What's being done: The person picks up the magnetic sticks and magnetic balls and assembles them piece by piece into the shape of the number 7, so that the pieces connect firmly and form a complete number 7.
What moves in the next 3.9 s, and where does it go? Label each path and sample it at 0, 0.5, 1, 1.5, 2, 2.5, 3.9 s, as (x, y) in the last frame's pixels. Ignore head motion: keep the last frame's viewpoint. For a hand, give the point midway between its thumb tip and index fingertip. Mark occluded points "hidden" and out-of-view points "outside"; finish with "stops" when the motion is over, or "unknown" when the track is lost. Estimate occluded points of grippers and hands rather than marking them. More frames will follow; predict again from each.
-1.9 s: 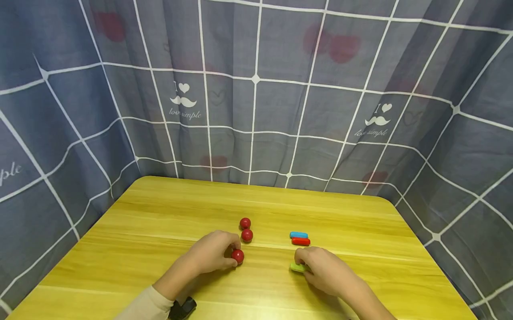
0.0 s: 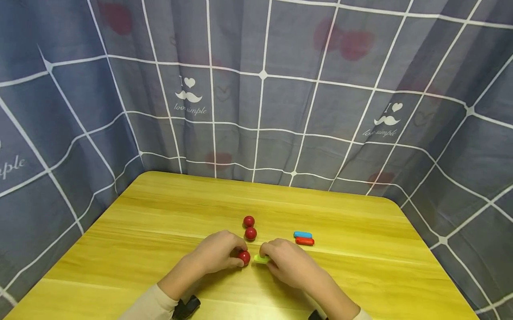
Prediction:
red magnetic ball: (250, 234) (250, 234) (250, 234) (250, 234) (251, 234) (256, 236) (286, 263)
right hand: (264, 263) (261, 265) (266, 261) (260, 247) (251, 235) (251, 241) (281, 270)

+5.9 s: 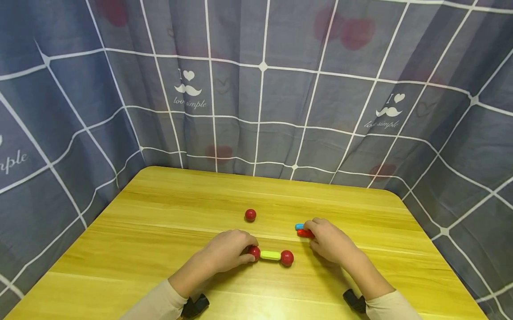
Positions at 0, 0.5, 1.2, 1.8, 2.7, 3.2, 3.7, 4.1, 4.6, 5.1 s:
red magnetic stick: (305, 234) (306, 240) (307, 249) (305, 258) (301, 277) (290, 283) (289, 278) stops
right hand: (308, 240) (305, 245) (305, 254) (306, 265) (300, 280) (290, 286) (290, 283) (286, 281) (287, 278) (298, 262)

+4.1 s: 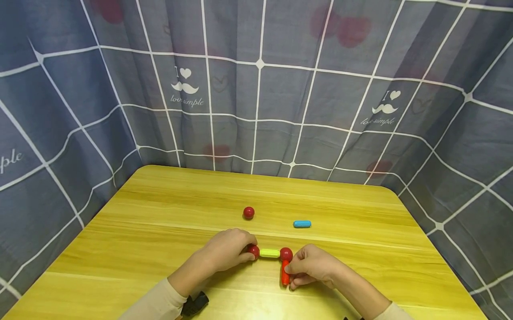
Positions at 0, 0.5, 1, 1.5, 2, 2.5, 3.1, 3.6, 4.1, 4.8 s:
blue magnetic stick: (302, 224) (302, 224) (302, 224) (302, 224) (302, 224) (302, 224) (305, 231) (305, 236) (308, 241) (309, 250)
right hand: (285, 277) (286, 274) (296, 259) (306, 238) (308, 224) (302, 230) (300, 236) (301, 240) (304, 246) (306, 256)

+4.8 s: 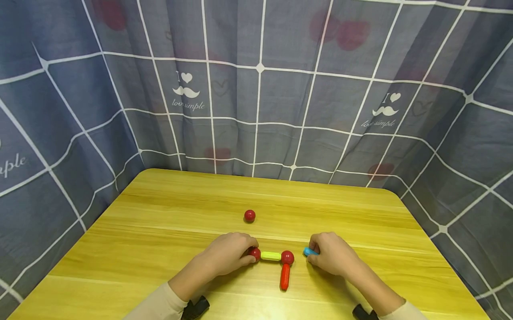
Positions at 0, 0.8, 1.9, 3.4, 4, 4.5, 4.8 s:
blue magnetic stick: (310, 252) (306, 270) (292, 306) (283, 302) stops
right hand: (307, 259) (304, 278) (291, 310) (294, 285) (291, 275) (278, 302) (276, 305)

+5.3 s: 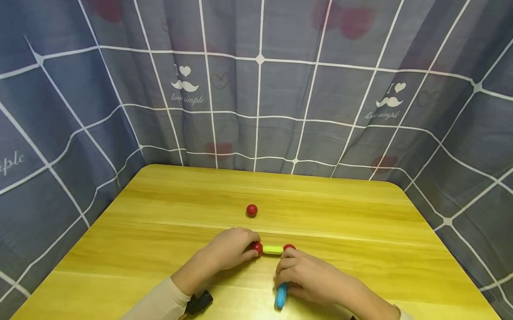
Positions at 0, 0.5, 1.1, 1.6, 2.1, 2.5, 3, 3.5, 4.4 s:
red magnetic ball: (252, 211) (252, 211) (252, 211) (252, 211) (252, 211) (248, 214) (241, 226) (239, 254) (253, 286)
left hand: (255, 254) (258, 251) (258, 249) (244, 230) (251, 209) (251, 215) (243, 229) (240, 260) (251, 293)

